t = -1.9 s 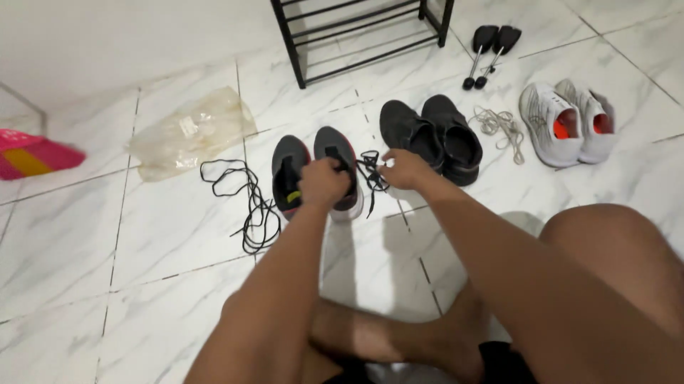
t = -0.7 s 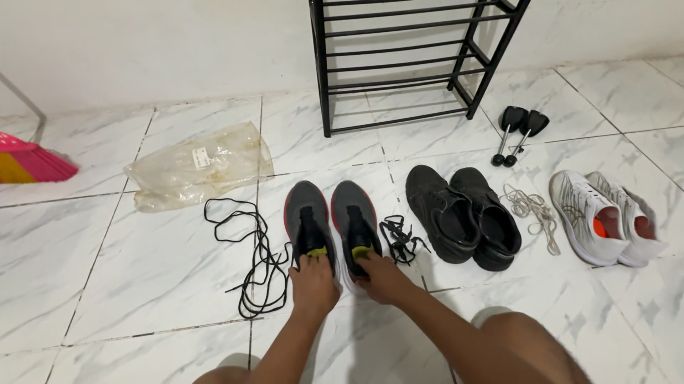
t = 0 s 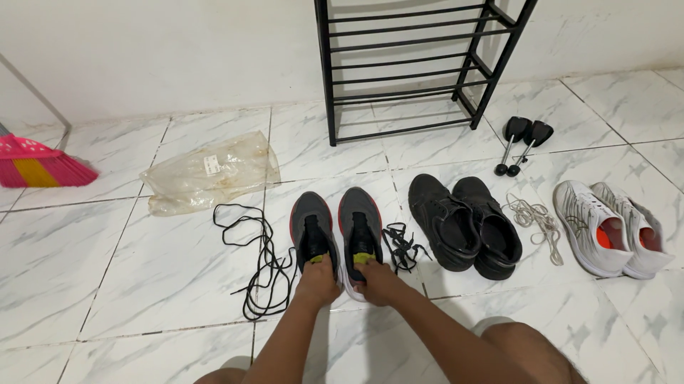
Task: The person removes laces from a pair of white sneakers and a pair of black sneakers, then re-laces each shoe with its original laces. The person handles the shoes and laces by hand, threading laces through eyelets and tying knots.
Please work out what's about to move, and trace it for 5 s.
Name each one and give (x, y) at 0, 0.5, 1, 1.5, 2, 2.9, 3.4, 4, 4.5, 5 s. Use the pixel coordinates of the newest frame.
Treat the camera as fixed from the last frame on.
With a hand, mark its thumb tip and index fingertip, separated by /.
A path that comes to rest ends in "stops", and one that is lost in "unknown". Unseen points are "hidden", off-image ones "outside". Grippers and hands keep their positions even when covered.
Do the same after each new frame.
long black shoelace: (266, 274) (266, 274) (266, 274) (267, 282) (267, 271) (341, 219) (330, 250) (315, 212) (312, 203) (336, 206)
left hand: (338, 285)/(326, 260) (336, 285)/(326, 264) (333, 281)/(328, 262) (236, 299)/(237, 289) (267, 264)/(260, 243) (154, 267)/(149, 286) (322, 211)/(319, 220) (222, 228)/(223, 236) (199, 191)/(206, 190) (316, 181)/(317, 186)
right hand: (357, 290)/(356, 267) (357, 279)/(358, 256) (357, 270)/(359, 243) (282, 275)/(277, 273) (251, 238)/(243, 245) (512, 126)/(502, 129) (326, 205)/(319, 221) (398, 193)/(391, 204) (399, 192)/(396, 197) (328, 182)/(321, 186)

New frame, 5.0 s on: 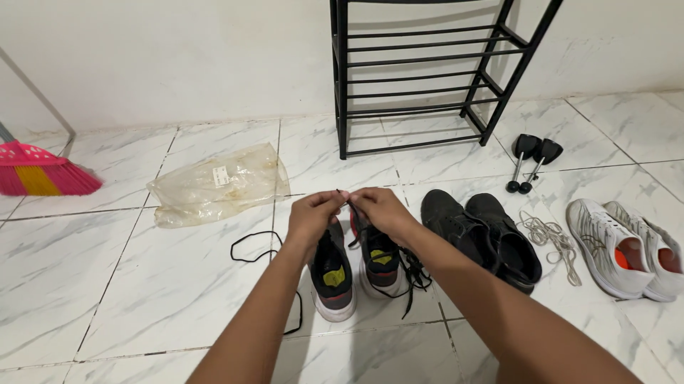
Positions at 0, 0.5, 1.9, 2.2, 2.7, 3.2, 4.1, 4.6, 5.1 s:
gray sneaker with red trim: (331, 271) (331, 271) (329, 271) (328, 269) (326, 268) (324, 267) (323, 264) (320, 262) (319, 268)
long black shoelace: (353, 219) (354, 221) (393, 231) (394, 230) (389, 227) (387, 227) (378, 222) (281, 255) (254, 253)
left hand: (345, 195)/(345, 200) (335, 200)/(333, 204) (335, 261)/(326, 243) (337, 260)/(330, 244) (327, 251)/(331, 244) (326, 247)/(330, 238) (311, 250)/(310, 246) (217, 268)/(222, 264) (154, 266)/(159, 260)
right hand: (354, 196)/(346, 199) (353, 191)/(345, 196) (340, 234)/(341, 233) (338, 239)/(340, 238) (336, 238)/(337, 238) (331, 240)/(335, 237) (331, 247)/(339, 239) (329, 248)/(336, 244) (333, 248)/(343, 247)

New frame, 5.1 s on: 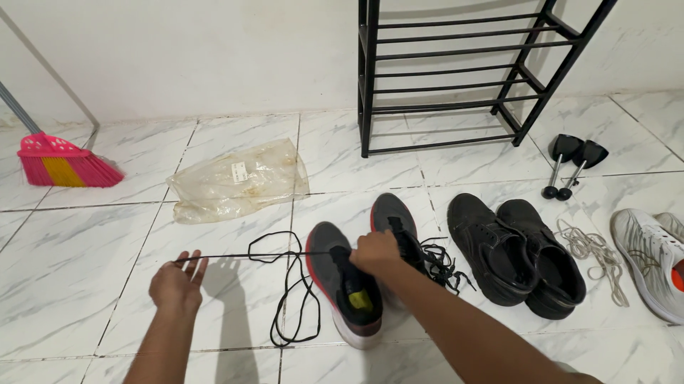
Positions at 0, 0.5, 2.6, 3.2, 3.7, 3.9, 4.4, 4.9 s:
gray sneaker with red trim: (345, 284) (354, 296) stops
long black shoelace: (273, 255) (311, 273) (410, 189) (421, 198) (364, 196) (371, 197) (350, 197) (324, 225)
left hand: (172, 266)/(178, 260) (233, 243)/(238, 243) (516, 292)/(527, 284) (381, 178)/(366, 162) (328, 228)/(312, 208) (385, 211)/(366, 197) (357, 203)/(350, 207) (324, 227)/(324, 225)
right hand: (354, 253)/(365, 251) (362, 241)/(390, 243) (436, 116)/(440, 127) (381, 160)/(369, 144) (390, 167)/(398, 177) (360, 161)/(347, 160) (344, 162)/(328, 160) (346, 239)/(340, 237)

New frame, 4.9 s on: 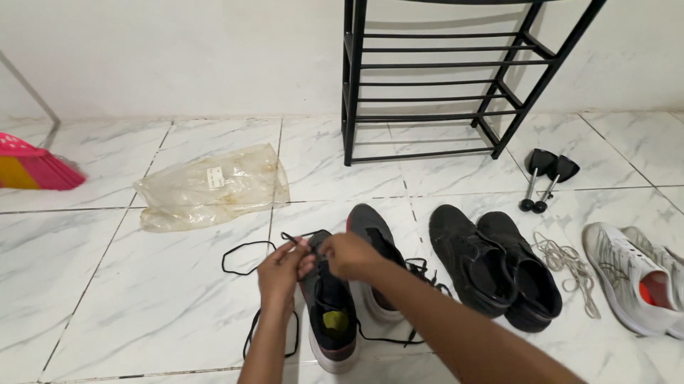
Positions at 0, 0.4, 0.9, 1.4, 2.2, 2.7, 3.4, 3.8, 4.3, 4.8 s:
gray sneaker with red trim: (328, 304) (332, 310) (333, 294) (332, 294) (333, 293) (333, 294) (336, 292) (337, 296) stops
long black shoelace: (305, 241) (296, 242) (314, 222) (301, 252) (302, 248) (302, 247) (363, 201) (353, 215) stops
left hand: (304, 244)/(304, 241) (297, 248)/(295, 242) (293, 238)/(291, 232) (310, 264)/(305, 255) (314, 258)/(309, 252) (313, 259)/(304, 253) (338, 279)/(324, 274) (331, 278)/(326, 274) (335, 284)/(329, 273) (337, 272)/(331, 267)
right hand: (327, 256)/(321, 253) (307, 276)/(311, 269) (360, 205)/(368, 198) (330, 266)/(332, 264) (337, 276)/(349, 260) (356, 263)/(348, 258) (416, 196)/(412, 184) (363, 254)/(359, 252) (368, 250)/(353, 243) (370, 247)/(371, 246)

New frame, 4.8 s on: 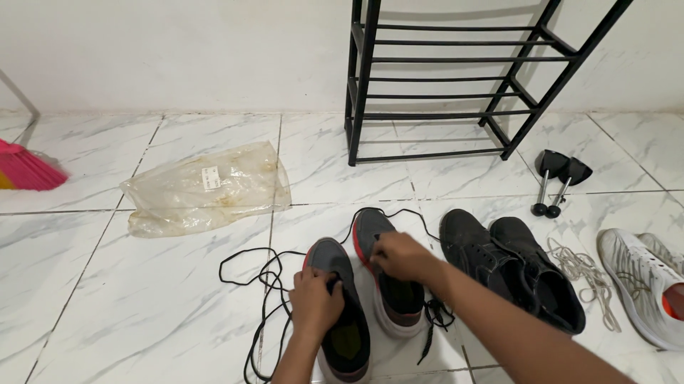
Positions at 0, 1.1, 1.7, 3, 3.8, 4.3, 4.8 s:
long black shoelace: (358, 222) (385, 212) (387, 212) (198, 304) (291, 314) (296, 204) (243, 200)
left hand: (341, 285)/(334, 278) (346, 285)/(338, 276) (337, 281)/(338, 276) (135, 313)/(134, 300) (269, 280)/(262, 292) (246, 186)/(249, 189) (140, 226)/(145, 217)
right hand: (377, 257)/(377, 255) (346, 264)/(348, 262) (344, 269)/(345, 267) (337, 284)/(341, 260) (339, 260)/(342, 260) (376, 222)/(390, 216) (341, 191)/(337, 181)

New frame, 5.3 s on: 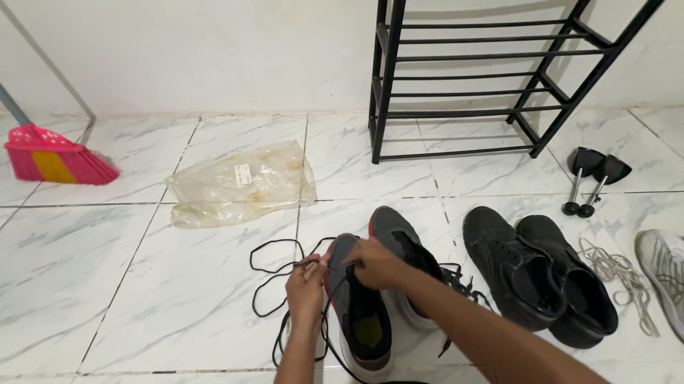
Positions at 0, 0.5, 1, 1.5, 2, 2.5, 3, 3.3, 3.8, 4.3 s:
long black shoelace: (305, 263) (314, 258) (315, 257) (321, 255) (322, 257) (324, 255) (324, 256) (324, 256) (322, 257) (320, 260)
left hand: (322, 262)/(319, 257) (336, 263)/(332, 258) (334, 263)/(335, 258) (339, 261)/(338, 257) (339, 263)/(336, 258) (340, 266)/(336, 261) stops
right hand: (356, 266)/(349, 265) (349, 277)/(351, 273) stops

